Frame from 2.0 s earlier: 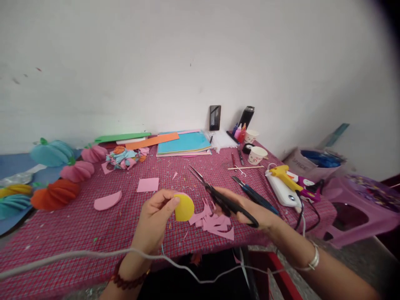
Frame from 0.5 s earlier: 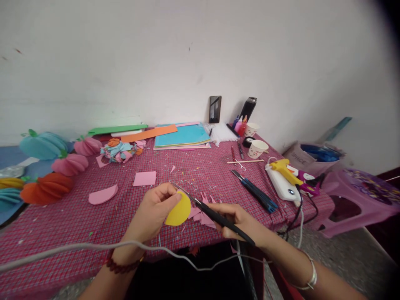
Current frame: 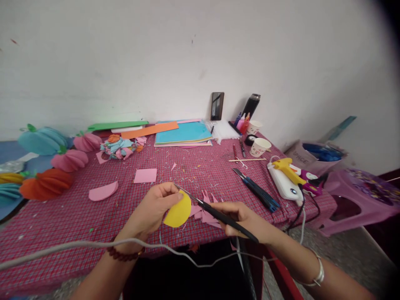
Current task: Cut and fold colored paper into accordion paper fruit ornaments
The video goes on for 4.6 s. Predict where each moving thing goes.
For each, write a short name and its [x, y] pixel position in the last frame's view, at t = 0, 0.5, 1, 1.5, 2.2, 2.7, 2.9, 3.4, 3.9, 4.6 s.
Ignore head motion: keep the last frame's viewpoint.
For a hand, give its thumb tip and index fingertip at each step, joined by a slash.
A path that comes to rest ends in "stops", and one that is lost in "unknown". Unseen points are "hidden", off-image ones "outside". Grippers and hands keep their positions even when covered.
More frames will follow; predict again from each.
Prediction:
black-handled scissors: [211, 211] [212, 210] [217, 186] [219, 178] [221, 167] stops
yellow semicircle paper template: [179, 209] [177, 209] [170, 190] [180, 163] [189, 171] [178, 171] [179, 170] [182, 166] [182, 167] [184, 164]
pink paper semicircle: hidden hidden hidden hidden [187, 179] [162, 161] [118, 165] hidden hidden [107, 188]
folded pink paper rectangle: [146, 175] [146, 175] [146, 175] [146, 175] [146, 175] [146, 175] [146, 175] [146, 175] [149, 172] [183, 159]
left hand: [186, 196]/[179, 200] [187, 196]/[179, 198] [178, 181]/[173, 184] [179, 159]/[173, 162] [183, 168]/[180, 167] [155, 162]/[155, 148] [113, 165]/[114, 163] [125, 177]/[130, 169] [144, 176]/[141, 175] [181, 168]/[182, 168]
right hand: [223, 238]/[203, 207] [220, 235]/[204, 206] [222, 201]/[213, 182] [205, 166]/[202, 167] [185, 163]/[184, 171] [183, 169]/[186, 173] [184, 168]/[188, 172] [186, 166]/[191, 169] [187, 165]/[190, 168] [191, 165]/[190, 168]

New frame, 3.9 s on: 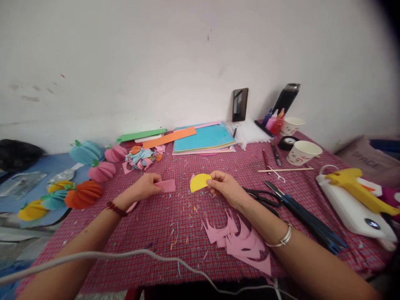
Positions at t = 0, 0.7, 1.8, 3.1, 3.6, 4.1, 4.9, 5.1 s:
yellow semicircle paper template: [200, 182] [203, 177] [219, 168] [213, 167] [215, 169] [215, 161] [220, 160] [225, 162]
folded pink paper rectangle: [166, 186] [202, 171] [219, 162] [215, 163] [215, 165] [212, 156] [216, 152] [221, 156]
left hand: [161, 189]/[158, 189] [199, 182]/[201, 181] [215, 173]/[218, 168] [209, 168]/[205, 172] [209, 173]/[209, 173] [211, 166]/[207, 168] [216, 164]/[212, 167] [221, 165]/[216, 168]
right hand: [206, 181]/[210, 182] [211, 177]/[210, 181] [226, 168]/[224, 169] [220, 166]/[221, 168] [223, 168]/[224, 171] [230, 154]/[224, 163] [221, 165]/[223, 167] [223, 164]/[224, 166]

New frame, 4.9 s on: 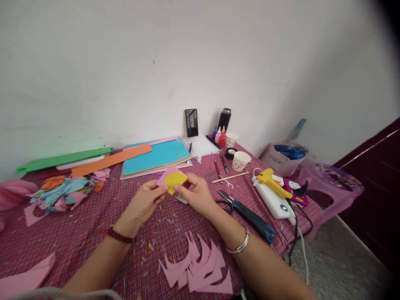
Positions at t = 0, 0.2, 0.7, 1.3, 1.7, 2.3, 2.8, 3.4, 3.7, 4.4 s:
yellow semicircle paper template: [175, 180] [180, 182] [179, 185] [178, 185] [173, 187] [174, 189] [187, 183] [177, 186] [176, 192] [176, 183]
folded pink paper rectangle: [168, 174] [173, 177] [175, 178] [171, 183] [168, 185] [172, 179] [185, 175] [176, 178] [174, 183] [178, 173]
left hand: [171, 186]/[168, 189] [175, 186]/[171, 190] [175, 179]/[178, 189] [174, 190]/[175, 189] [173, 193]/[171, 190] [173, 186]/[167, 188] [169, 178]/[177, 193] [174, 187]/[173, 189] [171, 191]/[172, 188] [178, 183]/[175, 180]
right hand: [175, 186]/[178, 187] [178, 184]/[180, 185] [181, 186]/[183, 188] [179, 188]/[183, 192] [177, 189]/[180, 191] [174, 190]/[175, 190] [185, 183]/[181, 189] [177, 187]/[175, 183] [179, 188]/[176, 190] [182, 181]/[182, 184]

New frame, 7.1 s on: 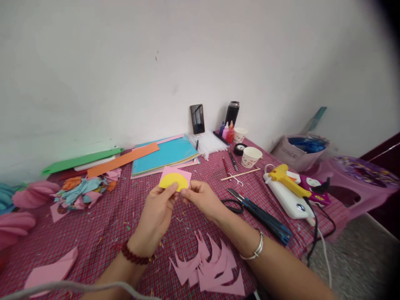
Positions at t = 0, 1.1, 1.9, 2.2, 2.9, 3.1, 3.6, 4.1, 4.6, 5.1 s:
black-handled scissors: [229, 205] [222, 217] hidden hidden outside outside outside outside outside outside
yellow semicircle paper template: [174, 182] [120, 249] [123, 261] [131, 259] [144, 251] [144, 250] [145, 250] [134, 264] [134, 260] [146, 268]
folded pink paper rectangle: [177, 173] [111, 232] [111, 248] [119, 243] [135, 234] [136, 234] [137, 232] [131, 242] [133, 238] [140, 246]
left hand: [180, 184]/[175, 183] [129, 252]/[117, 260] [128, 263]/[118, 273] [138, 261]/[128, 263] [152, 256]/[142, 256] [152, 255]/[143, 255] [153, 254]/[143, 256] [144, 263]/[131, 269] [145, 258]/[133, 262] [156, 265]/[150, 257]
right hand: [178, 191]/[182, 197] [231, 222]/[224, 203] outside/[175, 280] outside/[174, 295] outside/[182, 278] outside/[182, 272] outside/[184, 277] outside/[186, 285] outside/[189, 294] outside/[189, 288]

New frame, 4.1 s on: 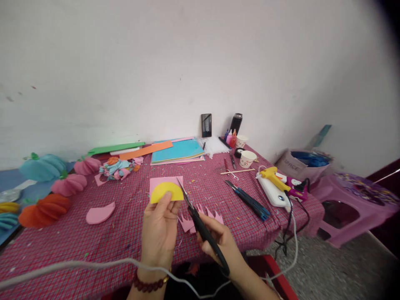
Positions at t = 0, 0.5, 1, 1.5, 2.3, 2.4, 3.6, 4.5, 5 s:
yellow semicircle paper template: [167, 192] [166, 191] [172, 196] [176, 197] [179, 198] [179, 198] [170, 196] [162, 198] [170, 211]
folded pink paper rectangle: [166, 181] [166, 181] [169, 185] [175, 186] [177, 186] [177, 186] [170, 184] [164, 186] [173, 199]
left hand: [171, 192]/[165, 193] [171, 192]/[166, 192] [178, 195]/[174, 193] [179, 197]/[177, 195] [181, 197]/[180, 197] [181, 198]/[180, 197] [177, 197]/[174, 193] [168, 201]/[168, 196] [175, 215]/[176, 213]
right hand: [199, 248]/[192, 213] [203, 247]/[194, 215] [213, 247]/[193, 215] [213, 243]/[194, 214] [212, 241]/[196, 215] [213, 241]/[197, 215] [205, 242]/[195, 218] [203, 242]/[194, 221] [211, 244]/[197, 225]

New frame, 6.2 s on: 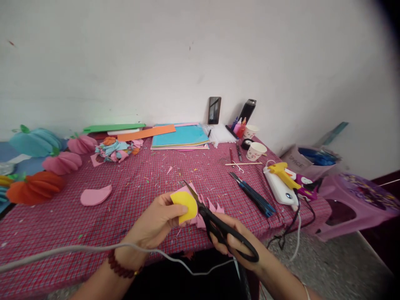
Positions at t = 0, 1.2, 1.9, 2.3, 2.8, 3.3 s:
black-handled scissors: [211, 219] [216, 224] [225, 232] [226, 235] [228, 235] [229, 244]
yellow semicircle paper template: [186, 205] [186, 212] [182, 226] [180, 233] [179, 235] [180, 246]
left hand: [193, 210]/[193, 208] [192, 216]/[194, 215] [186, 231]/[192, 227] [182, 240]/[188, 235] [178, 243]/[185, 238] [175, 250]/[181, 247]
right hand: [231, 239]/[204, 224] [233, 247]/[208, 230] [237, 265]/[212, 229] [237, 265]/[214, 231] [242, 268]/[216, 228] [242, 277]/[214, 234]

